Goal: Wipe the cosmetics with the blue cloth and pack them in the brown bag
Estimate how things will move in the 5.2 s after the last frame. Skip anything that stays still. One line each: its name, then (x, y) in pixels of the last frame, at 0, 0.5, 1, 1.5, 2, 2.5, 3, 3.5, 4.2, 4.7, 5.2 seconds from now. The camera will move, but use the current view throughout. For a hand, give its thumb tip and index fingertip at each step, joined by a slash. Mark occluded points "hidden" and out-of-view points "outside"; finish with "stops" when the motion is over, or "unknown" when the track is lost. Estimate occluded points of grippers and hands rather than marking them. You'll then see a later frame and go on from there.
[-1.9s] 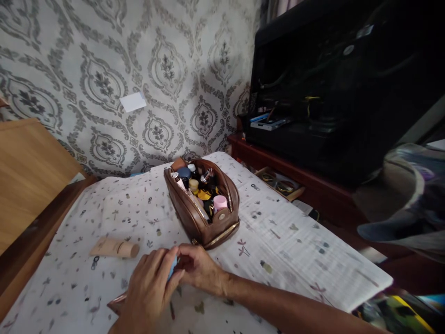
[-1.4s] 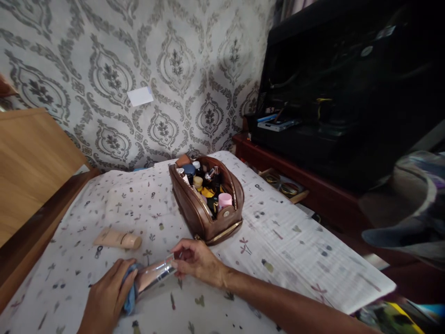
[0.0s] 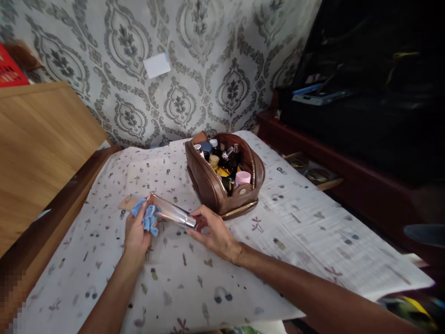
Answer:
blue cloth: (147, 217) (147, 218) (147, 221) (140, 223) (143, 220) stops
left hand: (150, 201)/(148, 204) (153, 205)/(148, 206) (150, 205)/(151, 208) (142, 207)/(152, 213) (144, 206)/(152, 213) (148, 208)/(152, 215) stops
right hand: (187, 231)/(192, 220) (188, 222)/(193, 210) stops

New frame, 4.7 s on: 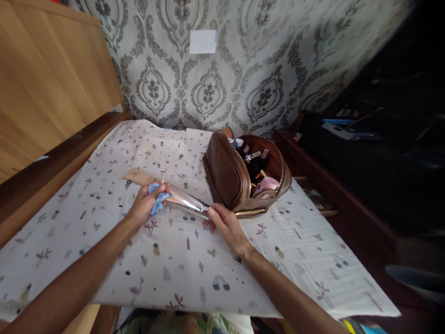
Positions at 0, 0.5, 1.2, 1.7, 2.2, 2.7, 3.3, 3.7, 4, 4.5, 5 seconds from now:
blue cloth: (158, 198) (158, 198) (161, 189) (188, 213) (187, 213) (188, 210) (174, 213) (195, 210) (253, 146) (223, 133) (231, 131)
shiny rose-silver cosmetic tube: (185, 199) (185, 200) (188, 202) (197, 213) (198, 209) (201, 210) (197, 208) (243, 215) (362, 180) (320, 163) (311, 160)
left hand: (167, 184)/(164, 193) (168, 185)/(164, 193) (167, 186)/(164, 174) (194, 202)/(191, 204) (191, 201)/(193, 196) (192, 212)/(198, 204) (183, 212)/(183, 206) (215, 203)/(198, 207) (276, 139)/(258, 145) (239, 156)/(238, 157) unknown
right hand: (208, 208)/(207, 218) (206, 209)/(206, 215) (201, 216)/(207, 210) (202, 222)/(200, 213) (204, 218)/(200, 209) (207, 209)/(209, 216) (216, 218)/(216, 211) (294, 231)/(277, 212) (428, 213)/(403, 205) (348, 171)/(341, 179) (336, 165)/(333, 177)

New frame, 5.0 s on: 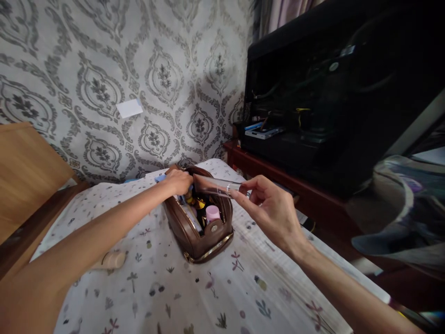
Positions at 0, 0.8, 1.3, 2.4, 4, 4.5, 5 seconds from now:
blue cloth: (166, 176) (171, 170) (169, 183) hidden (179, 195) (176, 193) (172, 194)
shiny rose-silver cosmetic tube: (218, 187) (200, 190) (200, 193) (197, 191) (189, 190) (193, 195) (196, 200)
small bottle with pale yellow cap: hidden (177, 169) (179, 178) hidden hidden hidden hidden
right hand: (231, 188)/(241, 194) (203, 194)/(211, 193) (207, 199)/(212, 191) (215, 205)/(211, 206) (206, 213)/(202, 210) (194, 197)/(193, 193) (226, 219)/(216, 222)

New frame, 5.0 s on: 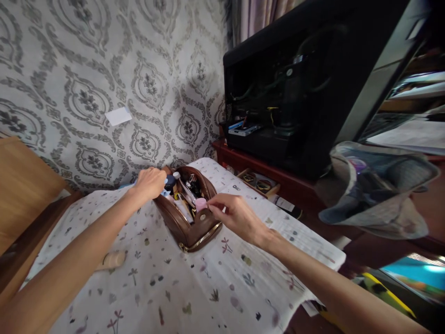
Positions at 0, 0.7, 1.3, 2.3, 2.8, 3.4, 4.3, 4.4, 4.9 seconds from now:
blue cloth: (165, 192) (151, 187) (159, 253) (121, 255) (148, 260) (138, 259) (139, 256) stops
beige cosmetic tube: (111, 261) (111, 261) (111, 261) (130, 266) (114, 274) (142, 266) stops
left hand: (158, 183)/(160, 186) (150, 179)/(152, 177) (159, 252)/(157, 232) (122, 251)/(126, 250) (147, 259)/(153, 249) (143, 261)/(141, 254) (144, 271)/(143, 258) stops
right hand: (211, 207)/(203, 211) (208, 224)/(201, 227) (163, 261)/(158, 263) (139, 277)/(141, 254) (147, 271)/(154, 258) (145, 273)/(153, 254) (149, 275)/(151, 248) (149, 271)/(154, 246) (148, 263)/(155, 261)

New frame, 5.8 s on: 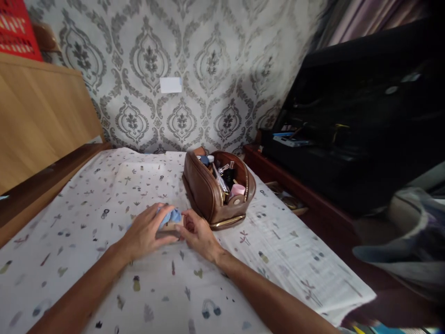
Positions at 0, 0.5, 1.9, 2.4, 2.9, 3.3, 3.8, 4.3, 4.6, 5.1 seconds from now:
blue cloth: (171, 218) (151, 220) (169, 228) (137, 222) (125, 223) (105, 203) (171, 247) (139, 225) (170, 224) (220, 233)
beige cosmetic tube: (168, 232) (163, 224) (167, 233) (160, 224) (160, 220) (159, 224) (159, 222) (160, 210) (205, 188) (235, 153)
left hand: (174, 232)/(175, 209) (146, 222)/(155, 211) (161, 241)/(170, 218) (139, 226)/(142, 212) (133, 224)/(133, 218) (101, 195)/(102, 200) (171, 224)/(172, 222) (128, 198)/(139, 196) (170, 192)/(171, 197) (228, 197)/(223, 212)
right hand: (175, 226)/(179, 222) (172, 229)/(177, 223) (170, 234)/(175, 229) (167, 233)/(178, 230) (173, 229)/(177, 215) (176, 223)/(181, 219) (176, 231)/(181, 223) (178, 229)/(184, 217) (230, 190)/(225, 183) (244, 136)/(237, 145)

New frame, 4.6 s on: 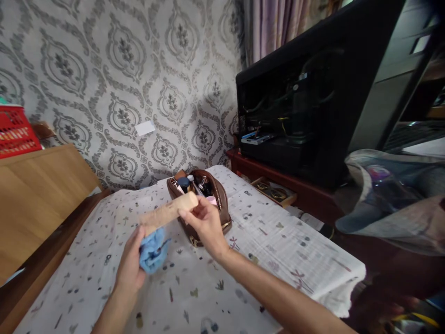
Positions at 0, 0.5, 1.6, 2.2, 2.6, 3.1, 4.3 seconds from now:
blue cloth: (153, 251) (188, 247) (178, 260) (179, 263) (179, 262) (178, 262) (177, 228)
beige cosmetic tube: (169, 212) (193, 174) (191, 179) (196, 186) (192, 188) (194, 193) (195, 197)
left hand: (148, 223)/(151, 227) (188, 214)/(193, 227) (181, 231)/(187, 242) (182, 234)/(186, 246) (181, 235)/(187, 246) (183, 236)/(188, 247) (178, 201)/(176, 194)
right hand: (178, 210)/(184, 203) (188, 163)/(191, 169) (190, 184)/(194, 175) (197, 186)/(199, 183) (198, 194)/(190, 195) (201, 208)/(192, 204) (199, 178)/(199, 183)

